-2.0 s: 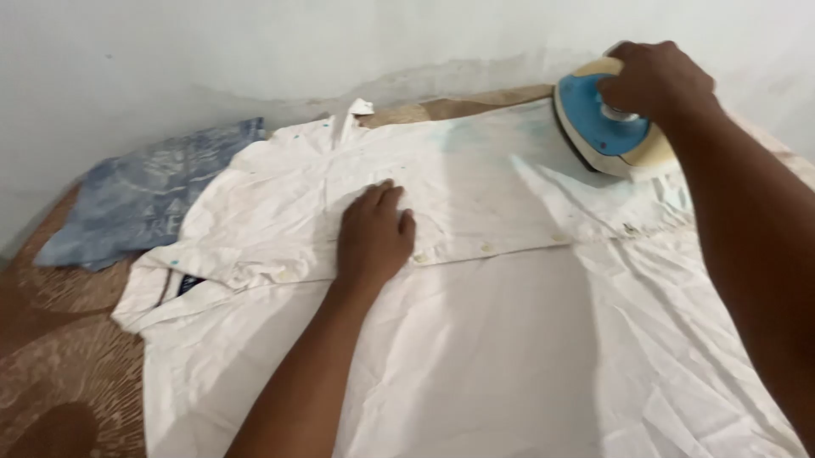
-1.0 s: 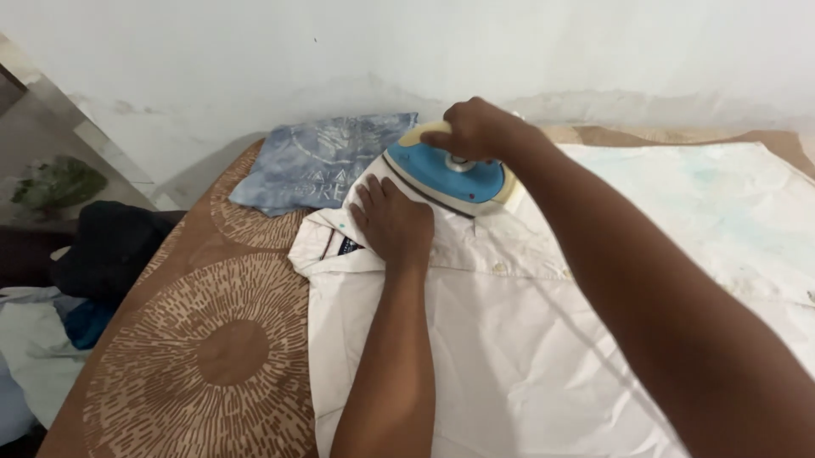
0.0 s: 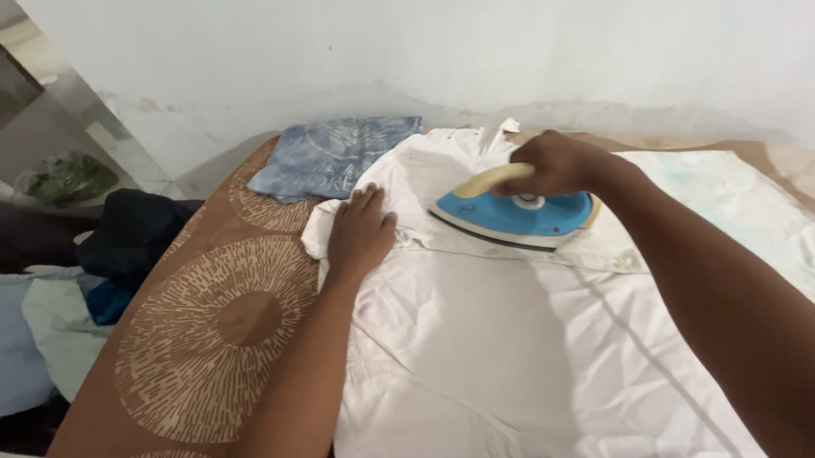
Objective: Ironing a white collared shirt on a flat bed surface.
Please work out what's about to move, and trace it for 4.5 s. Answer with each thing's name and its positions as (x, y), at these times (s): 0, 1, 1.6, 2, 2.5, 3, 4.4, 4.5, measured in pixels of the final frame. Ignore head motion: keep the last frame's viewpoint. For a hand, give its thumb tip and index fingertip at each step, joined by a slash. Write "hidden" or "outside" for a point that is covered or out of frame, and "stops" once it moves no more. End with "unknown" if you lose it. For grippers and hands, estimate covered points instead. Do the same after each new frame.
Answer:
blue and cream clothes iron: (516, 211) (552, 216) (459, 210) (465, 218) (453, 199) (526, 185) (612, 208) (614, 206)
left hand: (391, 216)/(378, 188) (401, 233)/(403, 228) (390, 228)/(381, 231) (387, 231)/(378, 229) (397, 222)/(373, 223) (397, 230)/(371, 230) (496, 203)/(489, 188) (552, 234)/(544, 202)
right hand: (498, 192)/(524, 188) (528, 198)/(561, 196) (423, 194)/(461, 186) (443, 212)/(464, 199) (444, 192)/(449, 174) (515, 186)/(523, 163) (621, 188)/(640, 176) (629, 181)/(640, 176)

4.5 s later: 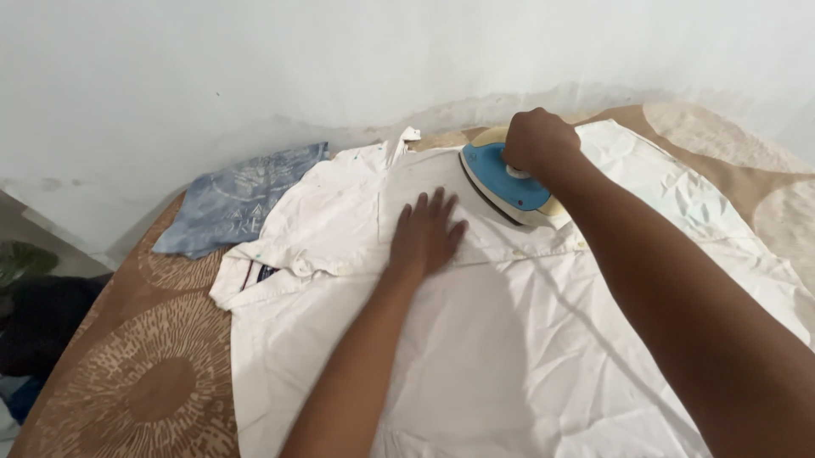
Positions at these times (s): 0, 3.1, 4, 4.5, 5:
blue and cream clothes iron: (512, 181) outside stops
white collared shirt: (490, 274) (490, 274) (466, 445) (498, 275) (494, 274)
left hand: (458, 219)/(448, 191) outside outside (133, 132)/(113, 104) (199, 378)/(210, 376)
right hand: (512, 156)/(523, 149) (812, 448)/(788, 400) unknown

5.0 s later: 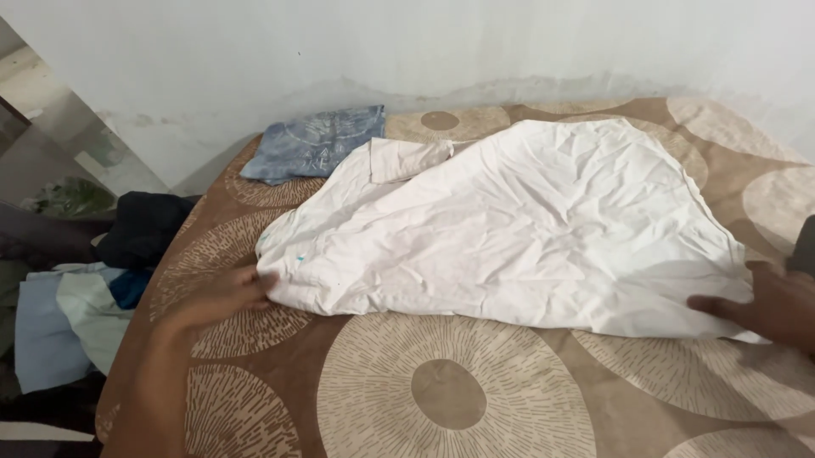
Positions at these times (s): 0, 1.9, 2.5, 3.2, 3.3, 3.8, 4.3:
white collared shirt: (516, 235) (484, 85) (463, 93) (507, 221) (511, 219) (518, 219) (502, 220)
left hand: (274, 276)/(276, 282) outside (207, 144)/(212, 130) (354, 362)/(365, 332) (359, 378)/(373, 354) (301, 205)/(279, 213) (283, 224)/(268, 216)
right hand: (693, 301)/(751, 273) (758, 256)/(736, 235) unknown

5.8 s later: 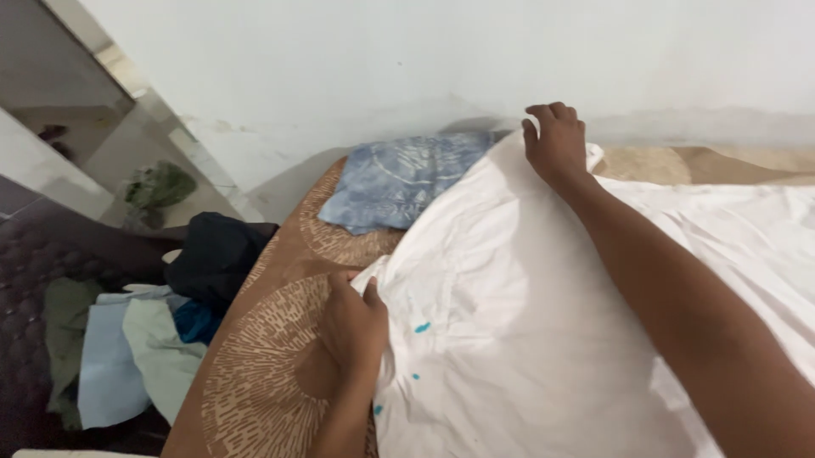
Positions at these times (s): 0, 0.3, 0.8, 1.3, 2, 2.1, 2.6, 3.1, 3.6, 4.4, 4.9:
white collared shirt: (567, 318) (658, 367) (663, 361) (694, 391) (764, 442) (767, 442) (759, 420) stops
left hand: (372, 281)/(354, 281) (371, 287)/(352, 283) (404, 293)/(377, 279) outside outside outside outside (654, 383)/(651, 321) (690, 406)/(685, 351) (668, 371)/(656, 317) (531, 260)/(537, 224)
right hand: (530, 126)/(535, 114) (621, 230)/(624, 194) outside outside outside outside outside (688, 377)/(702, 325) outside outside (541, 305)/(542, 255)

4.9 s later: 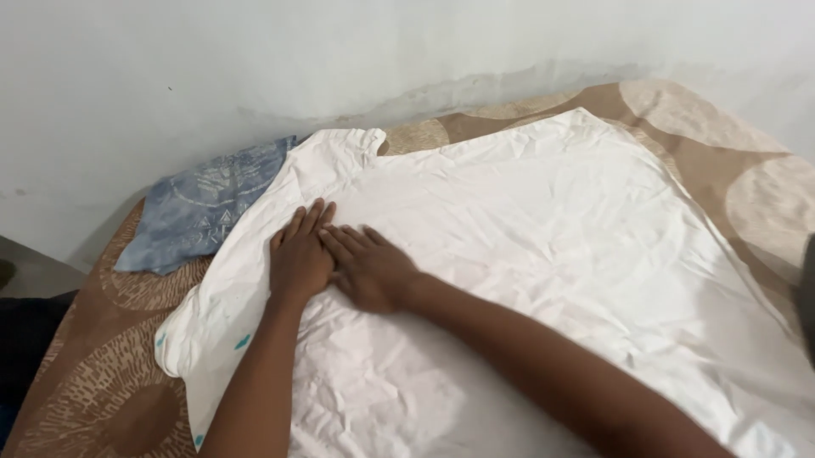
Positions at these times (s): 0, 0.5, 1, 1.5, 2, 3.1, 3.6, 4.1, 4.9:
left hand: (333, 237)/(331, 204) (333, 232)/(331, 203) (353, 196)/(356, 173) (366, 194)/(365, 171) (365, 242)/(365, 218) outside (274, 350)/(282, 325) (301, 366)/(293, 325) (303, 366)/(292, 325)
right hand: (339, 273)/(333, 230) (579, 137)/(586, 108) (397, 202)/(403, 171) (579, 137)/(582, 113) (426, 228)/(423, 195) (466, 454)/(457, 382) (295, 382)/(290, 327) (482, 315)/(496, 269) (658, 266)/(674, 228)

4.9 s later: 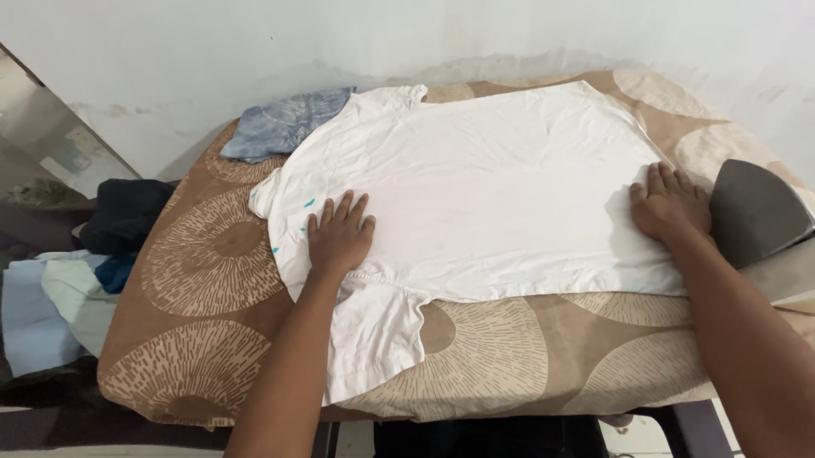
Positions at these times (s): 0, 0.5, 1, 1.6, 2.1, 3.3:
left hand: (370, 219)/(363, 195) (449, 208)/(448, 185) (393, 252)/(390, 222) (315, 225)/(299, 204) (396, 211)/(397, 191) (395, 212)/(391, 189)
right hand: (637, 184)/(654, 163) (452, 200)/(461, 181) (582, 225)/(590, 197) (592, 219)/(607, 196) (458, 215)/(462, 187) (418, 206)/(419, 182)

